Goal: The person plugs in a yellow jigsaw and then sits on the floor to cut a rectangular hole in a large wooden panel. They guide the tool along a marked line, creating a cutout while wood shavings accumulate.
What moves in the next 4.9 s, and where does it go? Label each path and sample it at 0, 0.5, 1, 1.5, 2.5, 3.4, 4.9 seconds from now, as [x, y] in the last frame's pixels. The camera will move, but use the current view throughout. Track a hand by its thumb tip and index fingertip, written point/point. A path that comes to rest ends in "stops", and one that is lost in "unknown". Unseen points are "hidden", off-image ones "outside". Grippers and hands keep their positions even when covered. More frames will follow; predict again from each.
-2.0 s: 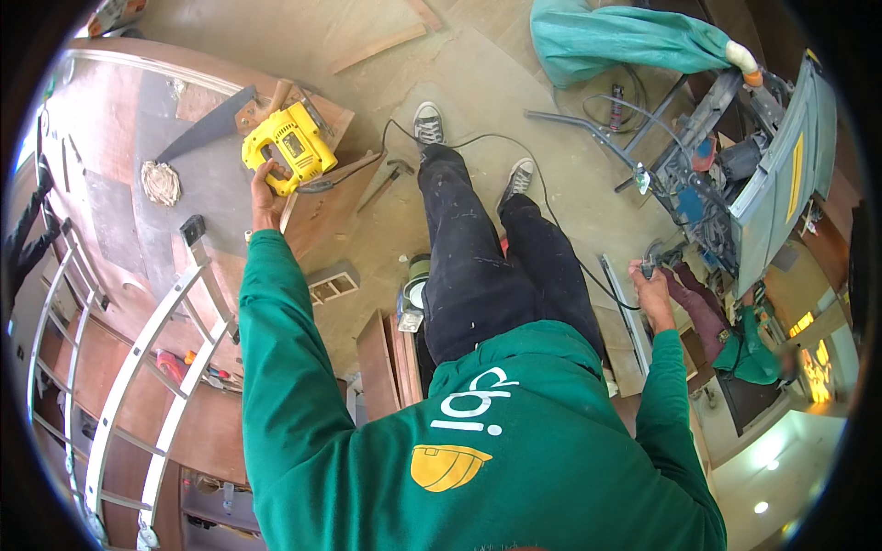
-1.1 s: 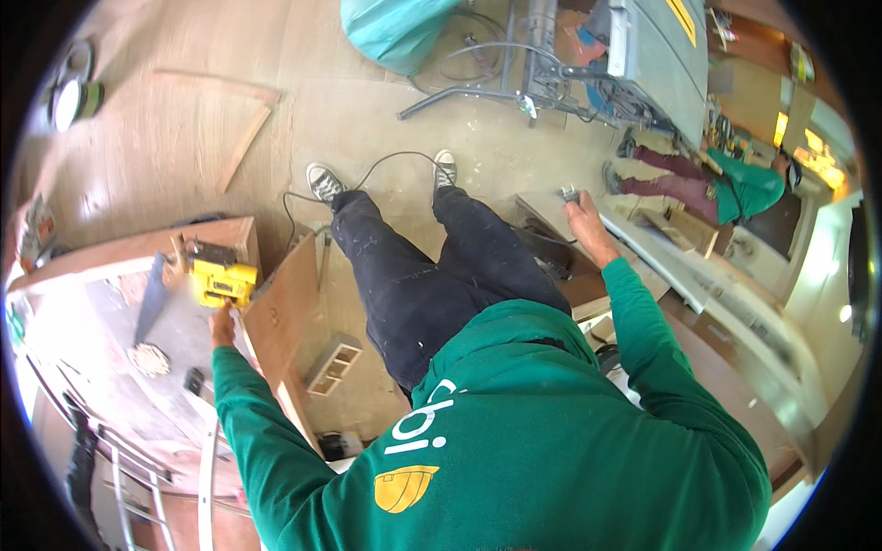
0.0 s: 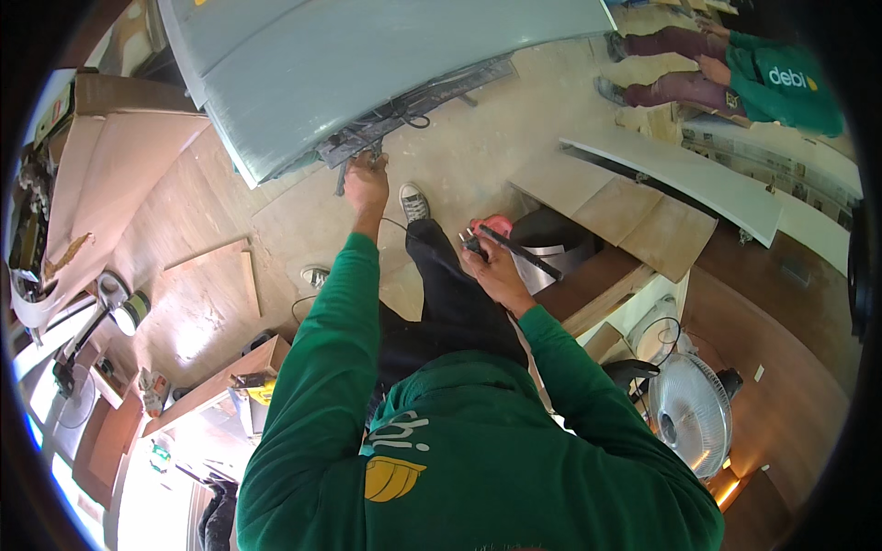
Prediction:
black power plug with cord: [471, 244] [438, 230] [424, 212] [379, 166] [360, 180] [334, 158] hidden
white extension socket: [359, 171] [349, 187] [339, 192] [349, 186] [346, 160] [332, 160] [373, 143]
left hand: [386, 157]/[374, 155] [349, 179]/[348, 172] [341, 183]/[341, 174] [342, 184]/[343, 174] [329, 173]/[327, 164] [281, 219]/[269, 206] [359, 399]/[358, 393]
right hand: [468, 250]/[471, 248] [436, 242]/[441, 242] [407, 219]/[419, 223] [360, 168]/[365, 169] [369, 193]/[372, 182] [340, 168]/[344, 163] [408, 250]/[409, 227]

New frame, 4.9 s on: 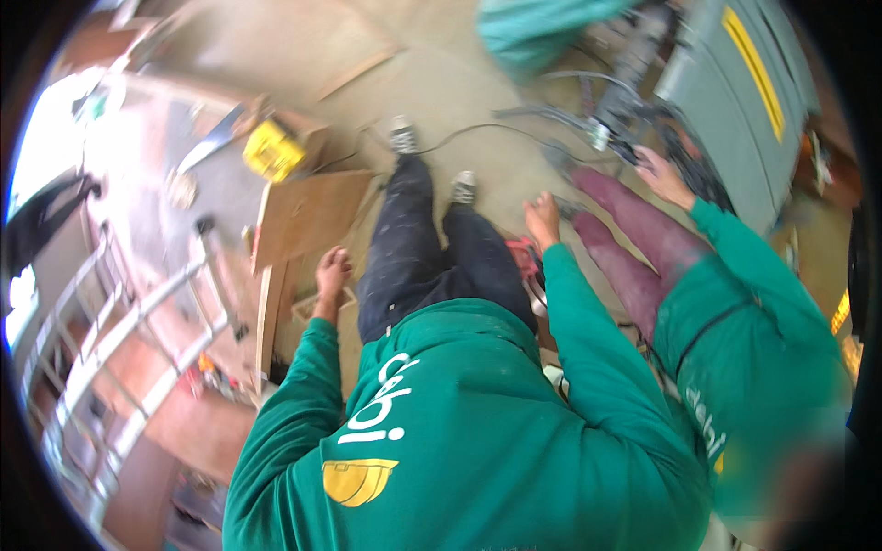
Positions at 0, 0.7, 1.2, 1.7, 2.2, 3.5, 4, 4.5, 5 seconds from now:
yellow jigsaw: [274, 149] [274, 149] [276, 138] [279, 102] [325, 135] [300, 310] [293, 330] [325, 345] [332, 344]
left hand: [343, 251]/[342, 246] [351, 323]/[350, 316] [391, 385]/[395, 381] [431, 369]/[433, 363] [374, 346]/[376, 339] [294, 340]/[299, 328] [253, 343]/[285, 330] [304, 360]/[327, 351] [292, 360]/[305, 345]
right hand: [526, 202]/[541, 192] [455, 214]/[459, 194] [261, 171]/[271, 156] [267, 138]/[276, 115] [314, 161]/[320, 155] [303, 341]/[298, 318] [318, 356]/[291, 343] [336, 371]/[331, 354] [346, 374]/[344, 358]

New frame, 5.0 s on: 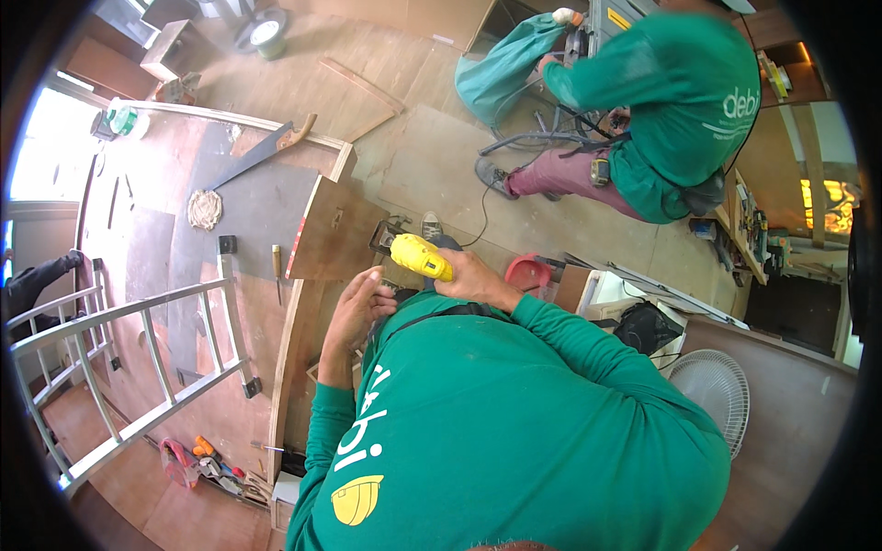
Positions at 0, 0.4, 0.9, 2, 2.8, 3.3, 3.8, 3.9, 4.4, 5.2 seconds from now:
yellow jigsaw: [418, 255] [428, 268] [416, 254] [415, 237] [368, 263] [371, 274] [396, 266] [401, 264] [403, 262] [392, 263]
left hand: [373, 275]/[383, 269] [344, 296]/[348, 292] [358, 313]/[360, 310] [338, 296]/[341, 294] [344, 360]/[351, 364] [338, 340]/[345, 338] [348, 343]/[353, 348] [342, 334]/[348, 336] [340, 327]/[345, 326] outside
right hand: [437, 282]/[433, 266] [447, 297]/[445, 280] [441, 276]/[432, 261] [436, 264]/[428, 244] [390, 287]/[382, 268] [391, 293]/[381, 277] [415, 288]/[405, 268] [418, 286]/[409, 267] [423, 283]/[413, 265] [414, 282]/[402, 263]

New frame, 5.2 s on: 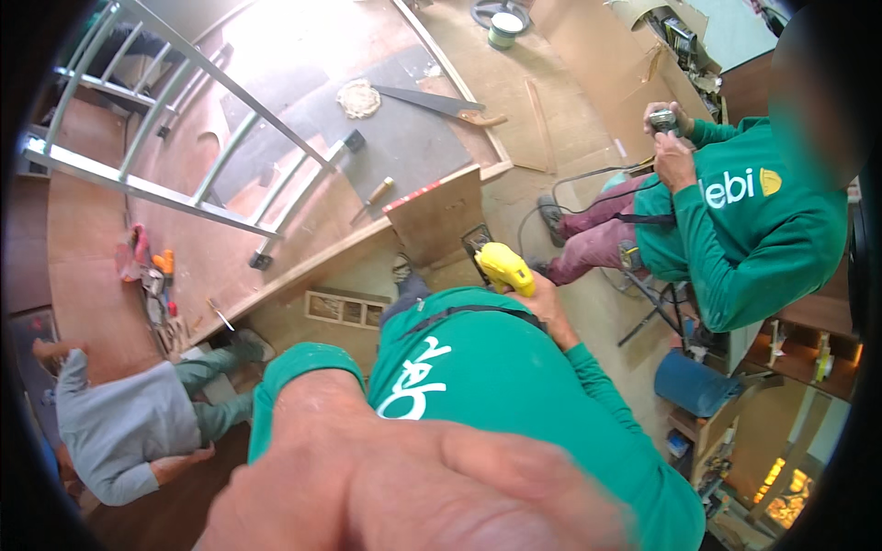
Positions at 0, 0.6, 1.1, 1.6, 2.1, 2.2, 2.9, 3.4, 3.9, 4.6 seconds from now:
yellow jigsaw: [503, 267] [511, 265] [510, 259] [521, 297] [532, 291] [542, 292] [567, 300] [526, 249] [528, 246] [500, 269]
left hand: outside outside [381, 165]/[393, 154] [342, 326]/[345, 328] [352, 259]/[352, 257] [352, 266]/[352, 265] [390, 227]/[388, 216] [461, 175]/[449, 158] [467, 170]/[452, 163] [489, 194]/[476, 183]
right hand: [507, 295]/[508, 274] [514, 292]/[515, 276] [512, 286]/[513, 271] [519, 314]/[522, 306] [529, 307]/[530, 301] [537, 308]/[538, 301] [558, 310]/[560, 303] [525, 262]/[527, 253] [527, 263]/[535, 249] [498, 287]/[501, 278]

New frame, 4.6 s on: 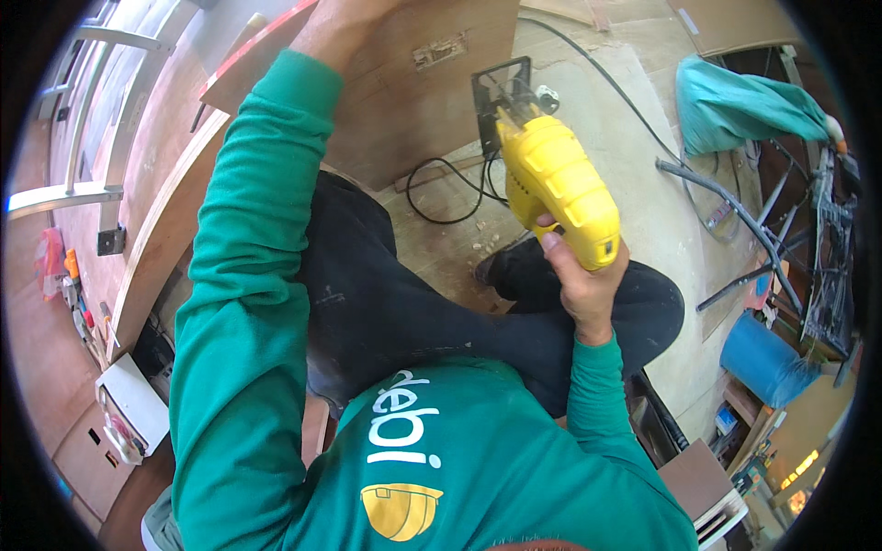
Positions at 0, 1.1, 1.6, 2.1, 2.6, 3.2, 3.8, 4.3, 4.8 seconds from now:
yellow jigsaw: [554, 182] [570, 180] [571, 193] [600, 209] [578, 196] [582, 191] [586, 196] [587, 194] [571, 219]
plywood panel with rectangular notch: [413, 83] [394, 60] [386, 72] [386, 75] [397, 19] [343, 8] [299, 24] [322, 27] [361, 30]
left hand: outside outside [487, 25]/outside [473, 43]/[458, 2] outside [279, 76]/[303, 92] [286, 129]/[310, 109] [387, 101]/[402, 115] outside
right hand: [549, 237]/[557, 210] [566, 223]/[571, 190] [554, 224]/[559, 202] [582, 234]/[584, 218] [565, 229]/[571, 207] [571, 224]/[579, 197] [581, 233]/[590, 204] [579, 233]/[590, 203] [565, 277]/[572, 237]

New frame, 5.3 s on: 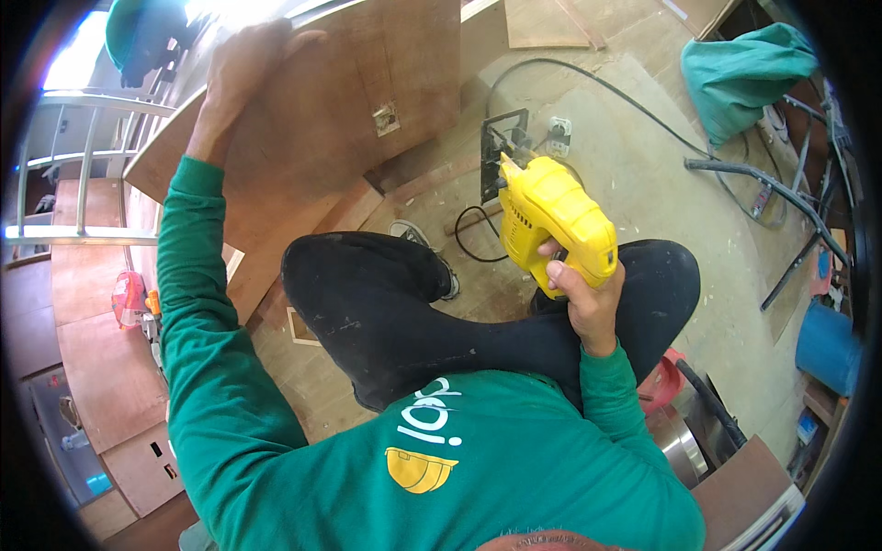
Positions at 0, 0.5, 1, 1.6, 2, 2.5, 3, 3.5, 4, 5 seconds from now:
yellow jigsaw: [554, 218] [552, 218] [545, 200] [565, 217] [592, 217] [584, 215] [585, 211] [576, 217] [546, 221] [497, 201]
plywood panel with rectangular notch: [331, 110] [396, 134] [436, 154] [437, 148] [423, 142] [417, 149] [415, 164] [437, 149] [428, 146] [396, 154]
left hand: [317, 38]/[275, 42] [362, 74]/[340, 89] [420, 133]/[395, 131] [383, 124]/[392, 104] [362, 150]/[343, 129] [368, 191]/[346, 199] [329, 213]/[309, 224] [346, 178]/[325, 162] [353, 187]/[333, 168] [488, 142]/[478, 141]
right hand: [556, 268]/[557, 236] [556, 261]/[556, 233] [543, 239]/[545, 209] [560, 245]/[562, 229] [588, 247]/[590, 231] [588, 240]/[591, 219] [578, 236]/[581, 221] [568, 253]/[570, 239] [544, 257]/[549, 244] [505, 240]/[510, 220]

